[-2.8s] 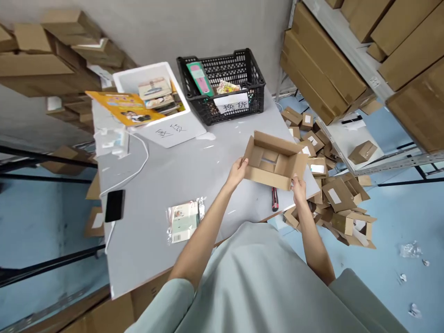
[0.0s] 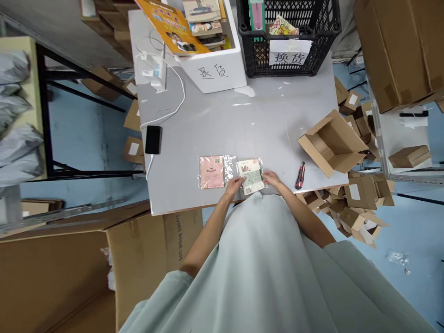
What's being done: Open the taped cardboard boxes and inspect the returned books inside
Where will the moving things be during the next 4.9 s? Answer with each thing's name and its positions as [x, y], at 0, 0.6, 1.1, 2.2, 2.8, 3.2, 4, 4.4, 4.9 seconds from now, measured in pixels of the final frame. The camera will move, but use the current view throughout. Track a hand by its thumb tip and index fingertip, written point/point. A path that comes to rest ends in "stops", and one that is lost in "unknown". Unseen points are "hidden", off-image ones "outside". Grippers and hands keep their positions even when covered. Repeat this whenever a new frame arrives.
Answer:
green and yellow book: [250, 176] [261, 173] [252, 174] [243, 178] [243, 178] [252, 179] [255, 180] [255, 177] [259, 175]
clear plastic sleeve of the green book: [250, 176] [261, 173] [252, 174] [243, 178] [244, 178] [252, 179] [256, 180] [257, 177] [260, 175]
left hand: [248, 176]/[243, 181] [255, 178]/[254, 175] [247, 177]/[239, 179] [231, 176]/[235, 177] [230, 172]/[231, 178] [246, 176]/[244, 175] unknown
right hand: [262, 173]/[262, 173] [266, 170]/[267, 172] [271, 168]/[271, 169] [273, 165]/[274, 167] [270, 166]/[272, 170] [265, 167]/[270, 173] [258, 177]/[263, 178] [261, 172]/[264, 173] [271, 170]/[272, 171]

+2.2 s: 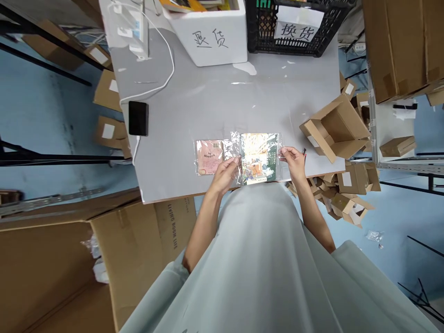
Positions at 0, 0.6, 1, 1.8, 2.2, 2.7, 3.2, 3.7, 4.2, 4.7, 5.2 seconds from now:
right hand: [282, 149]/[280, 152] [277, 150]/[277, 154] [267, 153]/[271, 159] [260, 162]/[264, 163] [262, 158]/[265, 159] [271, 156]/[273, 158] [269, 157]/[271, 157] [276, 150]/[274, 149] [262, 169]/[264, 170] [260, 170]/[262, 168] [255, 169]/[261, 167]

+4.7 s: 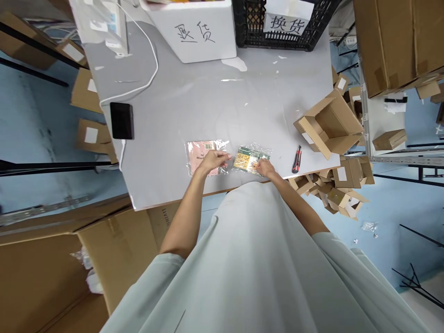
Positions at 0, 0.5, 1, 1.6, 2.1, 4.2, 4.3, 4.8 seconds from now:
green and yellow book: [250, 160] [252, 160] [252, 160] [250, 160] [248, 162] [236, 155] stops
clear plastic sleeve of the green book: [251, 157] [253, 157] [251, 156] [247, 153] [244, 154] [320, 140] [318, 142] [333, 156]
left hand: [234, 156]/[229, 160] [238, 163]/[234, 167] [231, 165]/[230, 168] [237, 158]/[230, 152] [236, 157]/[235, 159] [266, 157]/[255, 129] [283, 155]/[286, 135] [333, 148]/[334, 151]
right hand: [256, 169]/[258, 167] [251, 168]/[257, 166] [252, 168]/[257, 162] [252, 169]/[256, 162] [257, 166]/[258, 166] [354, 156]/[349, 159] [353, 158]/[347, 161] [333, 159]/[331, 160]

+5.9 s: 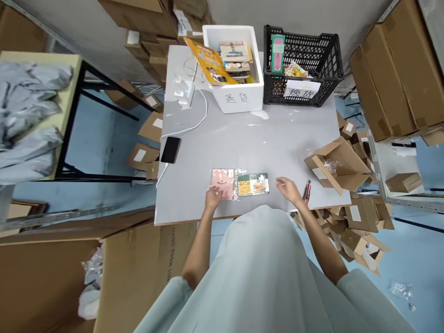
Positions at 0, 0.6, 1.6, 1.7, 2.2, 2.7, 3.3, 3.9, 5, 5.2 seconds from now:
pink book: [222, 183] [225, 185] [239, 180] [239, 181] [237, 182] [237, 183] [239, 182] [244, 195] [275, 193] [273, 192]
clear plastic sleeve of the pink book: [226, 183] [227, 185] [240, 179] [240, 179] [238, 182] [237, 184] [235, 184] [237, 196] [265, 192] [264, 193]
left hand: [222, 191]/[218, 187] [212, 190]/[212, 190] [236, 190]/[234, 194] [235, 190]/[234, 194] [237, 189]/[234, 190] [236, 195]/[235, 194] [226, 189]/[224, 191] [227, 192]/[225, 193] [244, 184]/[242, 185] [241, 186]/[238, 185]
right hand: [277, 183]/[274, 180] [260, 200]/[256, 190] [235, 196]/[235, 189] [236, 194]/[235, 189] [238, 193]/[238, 194] [238, 194]/[237, 196] [246, 188]/[247, 190] unknown

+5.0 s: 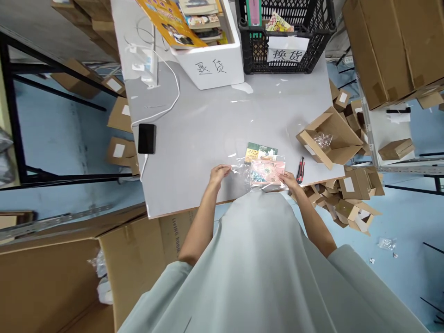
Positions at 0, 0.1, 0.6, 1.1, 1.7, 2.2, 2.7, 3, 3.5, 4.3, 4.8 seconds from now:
pink book: [267, 173] [265, 173] [267, 168] [261, 167] [245, 161] [250, 163] [251, 163] [253, 163] [256, 166] [245, 165] [244, 170]
clear plastic sleeve of the pink book: [257, 173] [255, 174] [257, 171] [256, 169] [304, 157] [353, 134] [323, 139] [325, 134] [322, 136] stops
left hand: [234, 167]/[232, 168] [231, 169]/[228, 169] [217, 166]/[216, 165] [245, 173]/[245, 171] [237, 165]/[232, 167] [243, 170]/[240, 171] [245, 173]/[241, 174] [248, 170]/[241, 173] [242, 157]/[243, 154] [228, 172]/[232, 170] [226, 174]/[231, 171]
right hand: [275, 173]/[278, 176] [276, 173]/[277, 176] [279, 168]/[279, 168] [273, 168]/[273, 169] [321, 164]/[317, 164] [366, 159]/[368, 149] [306, 139]/[306, 144] [314, 142]/[313, 142] [266, 167]/[264, 160] [259, 167]/[258, 163] [260, 173]/[258, 170]

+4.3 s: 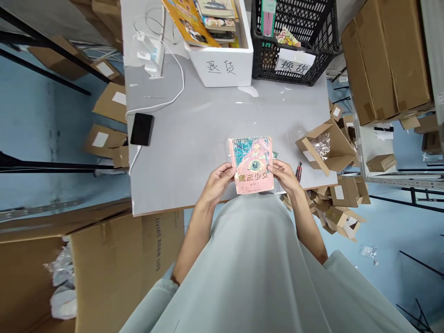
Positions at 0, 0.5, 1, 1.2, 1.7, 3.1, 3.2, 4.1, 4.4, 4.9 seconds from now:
pink book: [252, 165] [251, 169] [256, 170] [257, 165] [248, 156] [253, 165] stops
left hand: [236, 169]/[238, 168] [234, 172]/[236, 169] [239, 171]/[242, 172] [238, 168]/[239, 162] [245, 164]/[244, 167] [234, 169]/[239, 170] stops
right hand: [267, 167]/[263, 164] [268, 172]/[264, 170] [272, 173]/[268, 170] [271, 169]/[268, 168] [250, 179]/[245, 170] [271, 171]/[269, 164] stops

